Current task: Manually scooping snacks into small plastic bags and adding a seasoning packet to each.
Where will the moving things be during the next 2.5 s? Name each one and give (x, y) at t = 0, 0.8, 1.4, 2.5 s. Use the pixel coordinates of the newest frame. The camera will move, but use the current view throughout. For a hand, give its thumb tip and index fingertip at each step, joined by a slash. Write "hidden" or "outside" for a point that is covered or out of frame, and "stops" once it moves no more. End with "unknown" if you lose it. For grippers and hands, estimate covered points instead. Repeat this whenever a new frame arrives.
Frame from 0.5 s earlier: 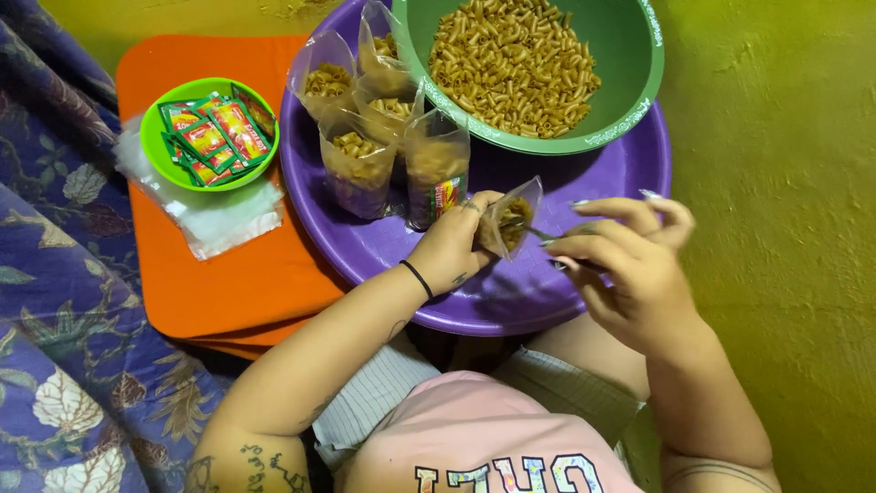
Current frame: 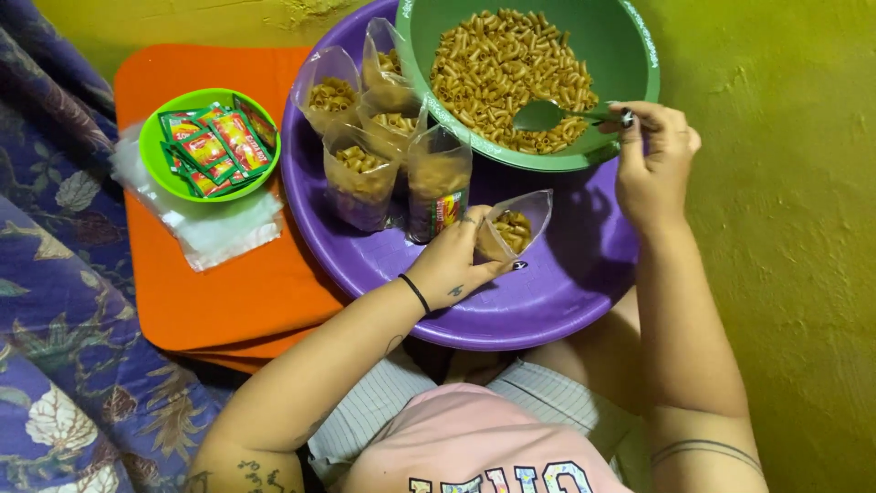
metal spoon: (575, 115) (564, 137) (601, 175) (554, 254)
right hand: (629, 116)/(614, 110) (624, 114)/(609, 120) (683, 165)/(674, 158) (571, 263)/(566, 267)

